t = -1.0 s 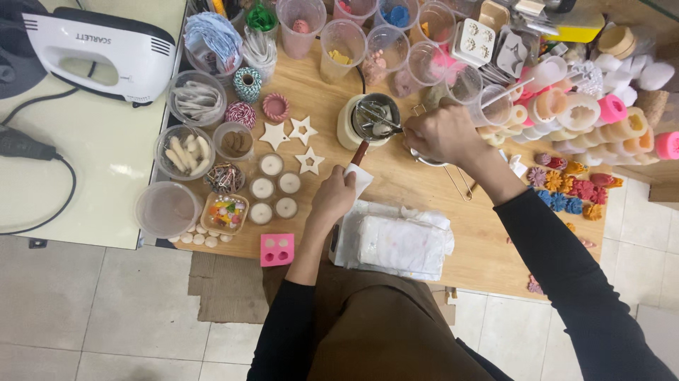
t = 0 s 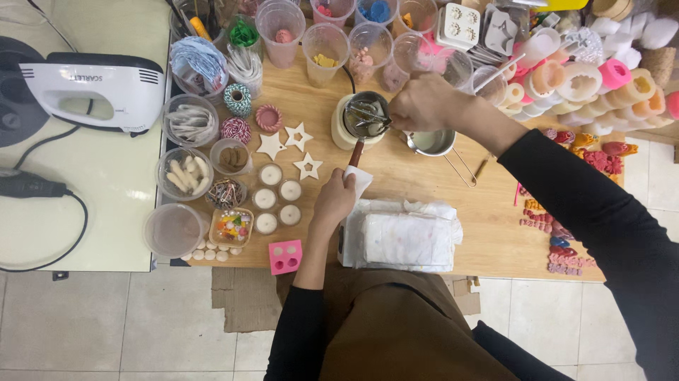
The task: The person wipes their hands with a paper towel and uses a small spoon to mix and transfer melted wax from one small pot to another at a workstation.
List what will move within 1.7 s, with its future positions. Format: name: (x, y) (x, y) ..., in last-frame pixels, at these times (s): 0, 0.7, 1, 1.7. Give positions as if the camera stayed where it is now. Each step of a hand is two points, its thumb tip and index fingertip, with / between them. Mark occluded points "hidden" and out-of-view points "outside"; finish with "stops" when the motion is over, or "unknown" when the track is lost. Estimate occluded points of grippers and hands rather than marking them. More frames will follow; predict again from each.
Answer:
small metal spoon: (382, 124) (377, 122) (382, 122) (408, 114)
right hand: (396, 123)/(405, 118) (393, 120)/(400, 114) (398, 117)/(403, 112) (434, 110)/(431, 107)

